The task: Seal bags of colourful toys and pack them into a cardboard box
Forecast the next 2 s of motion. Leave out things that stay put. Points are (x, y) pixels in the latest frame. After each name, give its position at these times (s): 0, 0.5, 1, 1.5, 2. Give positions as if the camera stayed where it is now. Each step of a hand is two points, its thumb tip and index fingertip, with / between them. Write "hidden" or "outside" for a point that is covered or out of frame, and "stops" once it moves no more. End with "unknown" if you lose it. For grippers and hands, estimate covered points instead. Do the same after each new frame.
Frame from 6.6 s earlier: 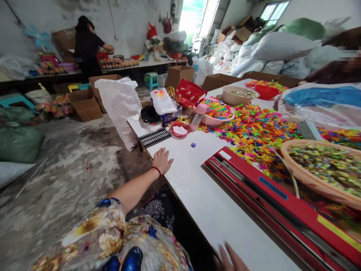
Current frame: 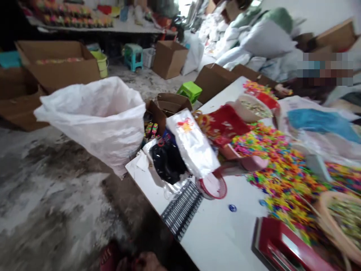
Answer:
small bunch of pink plastic toys: hidden outside outside (281, 254) (248, 218)
right hand: (134, 259)/(139, 264) outside unknown

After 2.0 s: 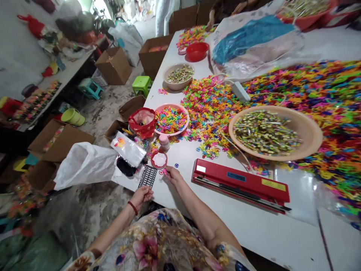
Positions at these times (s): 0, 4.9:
pink bowl of colourful toys: (171, 120) (92, 152)
left hand: (149, 190)/(150, 190) (65, 167)/(65, 169)
right hand: (165, 168)/(164, 167) (87, 154)/(89, 144)

